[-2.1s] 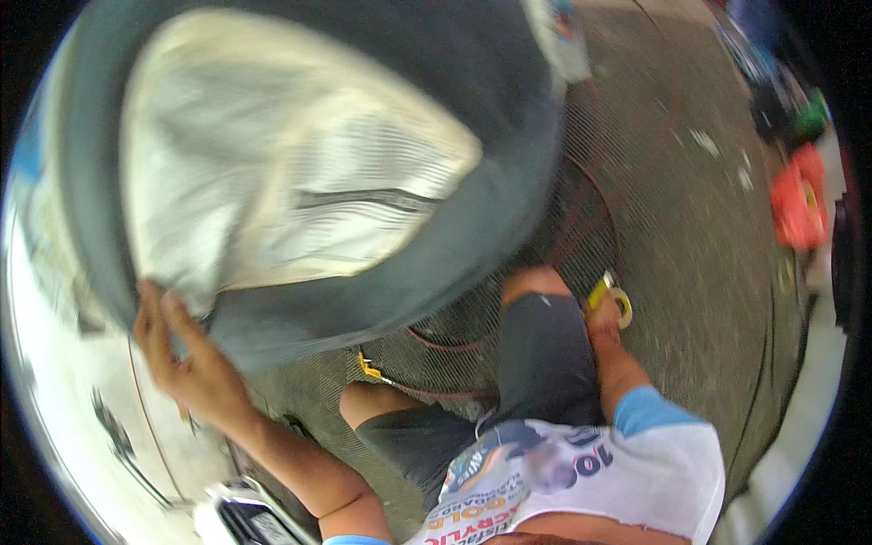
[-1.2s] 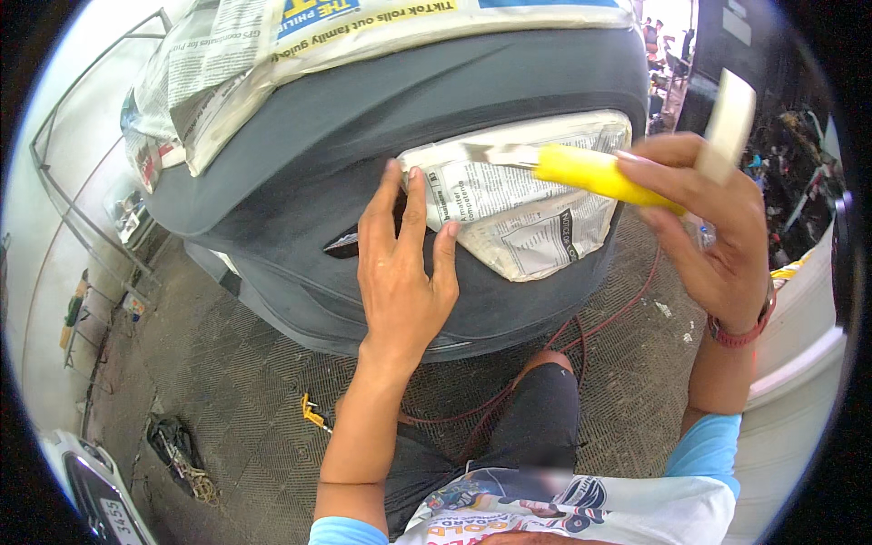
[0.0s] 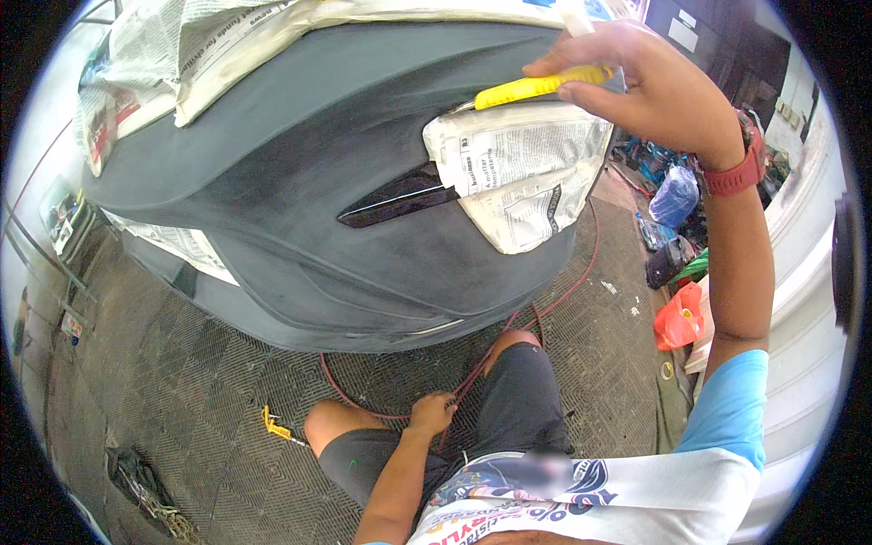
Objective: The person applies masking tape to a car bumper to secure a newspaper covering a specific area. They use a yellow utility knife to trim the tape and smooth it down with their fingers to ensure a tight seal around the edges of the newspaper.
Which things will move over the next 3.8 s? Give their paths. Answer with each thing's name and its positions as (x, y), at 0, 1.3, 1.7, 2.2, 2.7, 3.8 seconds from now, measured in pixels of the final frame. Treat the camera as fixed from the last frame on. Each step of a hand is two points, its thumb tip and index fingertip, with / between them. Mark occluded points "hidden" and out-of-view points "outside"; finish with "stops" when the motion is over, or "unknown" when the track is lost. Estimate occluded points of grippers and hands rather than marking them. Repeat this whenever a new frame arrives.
yellow utility knife: (534, 89) (610, 107) (634, 111) (602, 99) (619, 99) (670, 141)
masking tape roll: (578, 22) (672, 64) (691, 78) (664, 49) (673, 48) (714, 127)
right hand: (569, 89)/(543, 69) (639, 121)/(616, 97) (659, 126)/(641, 104) (629, 111)/(607, 92) (643, 110)/(624, 91) (687, 170)/(674, 147)

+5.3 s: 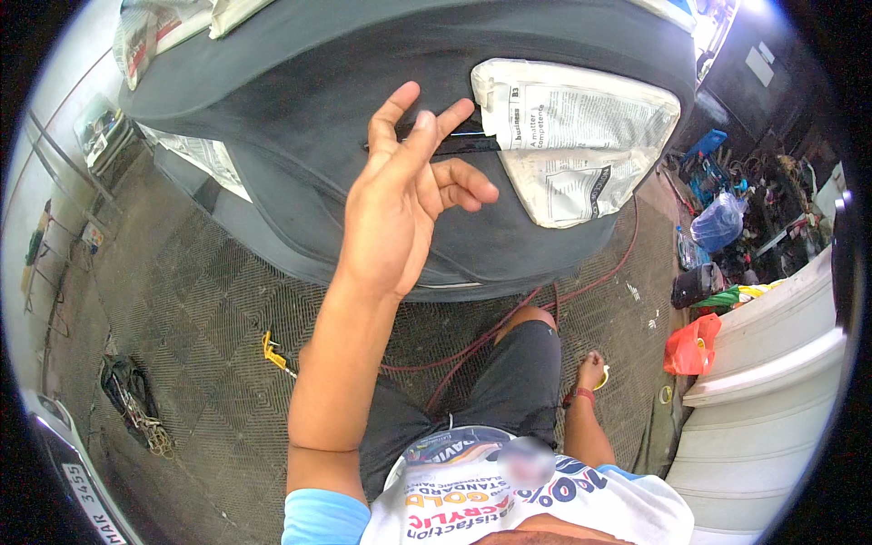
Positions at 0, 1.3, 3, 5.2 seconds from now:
masking tape roll: (602, 377) (461, 316) hidden (582, 155)
long masking tape strip: hidden hidden (434, 171) (442, 189)
left hand: (420, 110)/(429, 86) (451, 292)/(440, 290) (375, 172)/(362, 161) (152, 252)/(77, 217)
right hand: (586, 349)/(591, 347) (471, 325)/(467, 330) (490, 185)/(500, 184) (475, 165)/(496, 164)

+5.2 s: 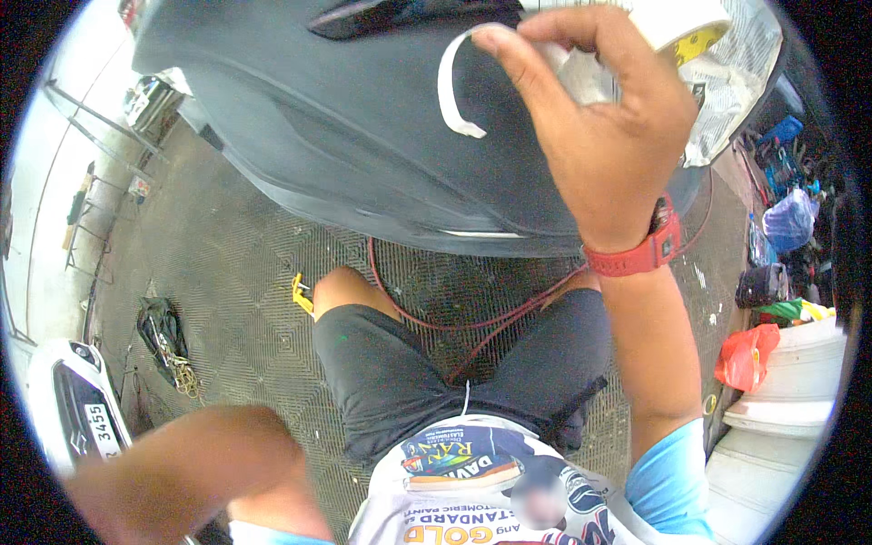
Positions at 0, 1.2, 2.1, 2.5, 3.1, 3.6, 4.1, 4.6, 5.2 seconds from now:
long masking tape strip: (448, 75) (449, 28) hidden hidden hidden hidden (394, 21) (410, 15) hidden
right hand: (503, 40)/(534, 36) (531, 23)/(553, 30) (531, 16)/(549, 28) (535, 29)/(548, 33) (528, 14)/(545, 25) (532, 10)/(549, 24) (535, 27)/(555, 36) (521, 8)/(543, 19) (542, 9)/(574, 26)

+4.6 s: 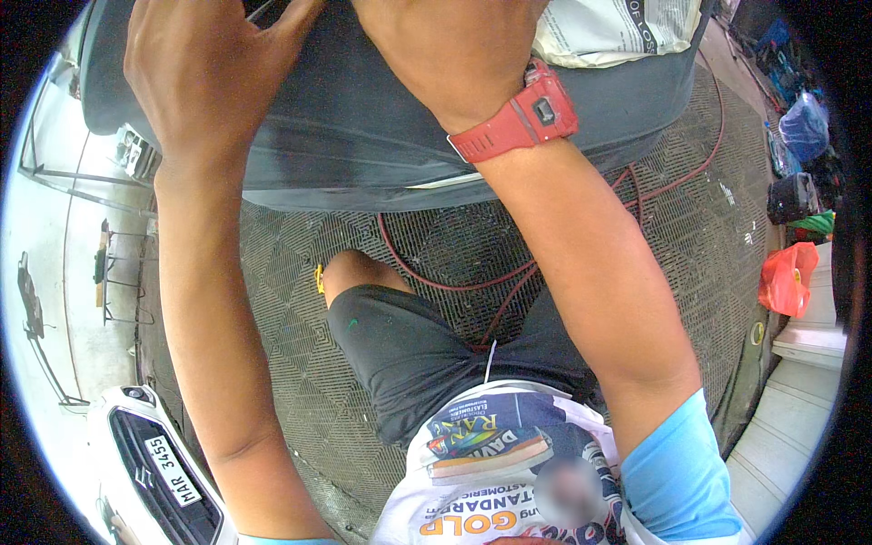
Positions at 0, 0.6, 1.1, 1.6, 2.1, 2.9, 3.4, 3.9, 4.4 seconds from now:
masking tape roll: hidden hidden (668, 95) (664, 162) (639, 192) (624, 189) (612, 170) (677, 182) (669, 152)
left hand: outside outside outside outside (338, 17)/outside (273, 77)/(288, 3) (248, 101)/(265, 28) (369, 20)/outside (259, 77)/(281, 21)
right hand: outside outside (500, 68)/(528, 76) (535, 146)/(557, 152) (521, 194)/(542, 196) (514, 198)/(530, 202) (504, 181)/(518, 187) (551, 179)/(598, 180) (573, 147)/(593, 155)

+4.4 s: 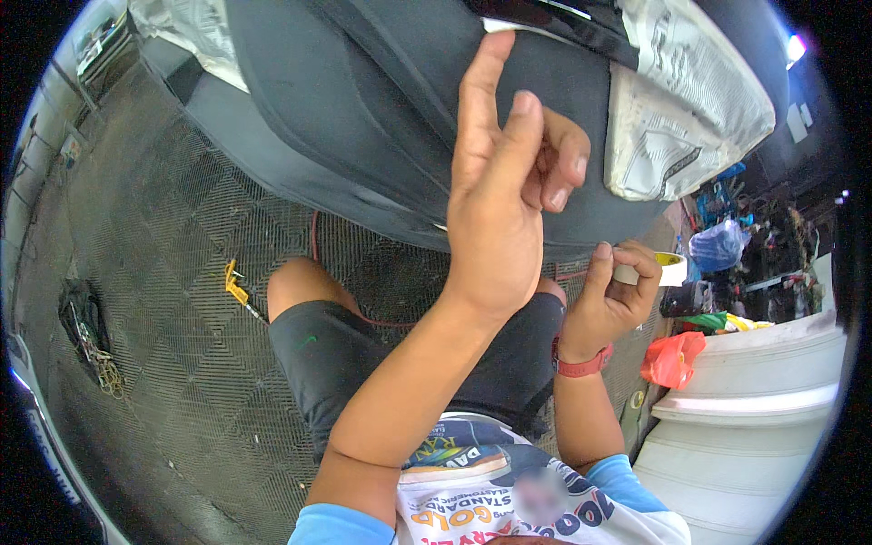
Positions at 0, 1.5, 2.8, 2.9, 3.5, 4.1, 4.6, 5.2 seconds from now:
masking tape roll: (661, 268) (531, 233) outside outside outside outside outside outside
short masking tape strip: hidden hidden (535, 32) (532, 17) outside outside outside outside
left hand: (518, 85)/(501, 32) (514, 232)/(508, 195) (474, 137)/(514, 68) (502, 132)/(519, 60) (573, 133)/(534, 48) (593, 131)/(543, 50) (597, 155)/(557, 73) (600, 106)/(558, 44)
right hand: (597, 244)/(613, 255) (507, 285)/(535, 200) outside/(556, 14) outside/(539, 14) outside outside outside outside

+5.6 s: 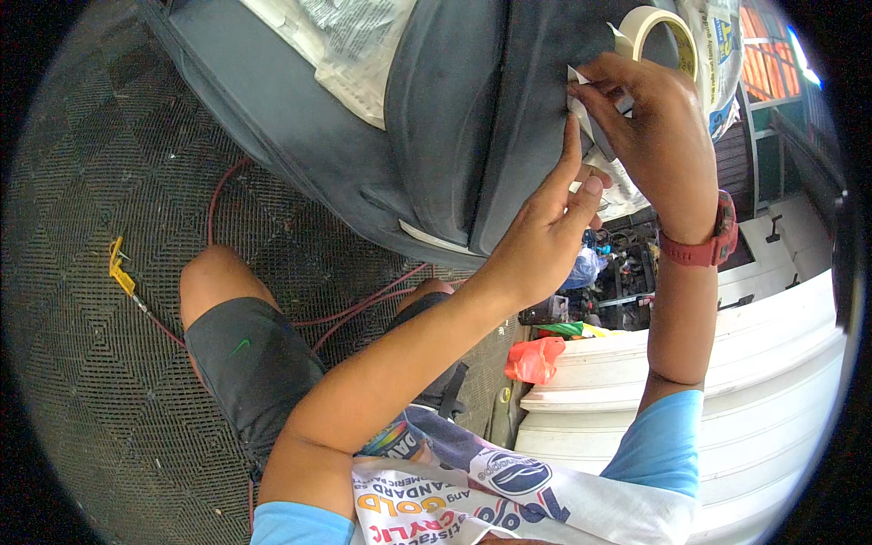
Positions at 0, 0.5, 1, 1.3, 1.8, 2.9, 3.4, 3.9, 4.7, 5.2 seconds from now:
masking tape roll: (657, 45) (655, 45) (658, 43) (674, 43) (676, 55) (674, 67) (650, 88) (636, 74) (580, 264) (422, 335)
short masking tape strip: (575, 90) (575, 94) (574, 93) (579, 93) (581, 88) (579, 80) (566, 86) (561, 85) (549, 91) (541, 96)
left hand: (604, 187)/(565, 120) (593, 175)/(562, 119) (599, 181)/(562, 112) (593, 184)/(556, 111) (579, 172)/(558, 100) (561, 122)/(559, 82) (541, 111)/(548, 79) (556, 89)/(560, 70) (544, 117)/(576, 91) (521, 107)/(548, 99)
right hand: (579, 89)/(586, 74) (576, 87)/(584, 73) (573, 84)/(595, 86) (581, 78)/(612, 82) (588, 74)/(616, 89) (607, 88)/(593, 63) (585, 114)/(584, 89) (584, 106)/(584, 93) (528, 277)/(538, 261) (403, 366)/(404, 358)

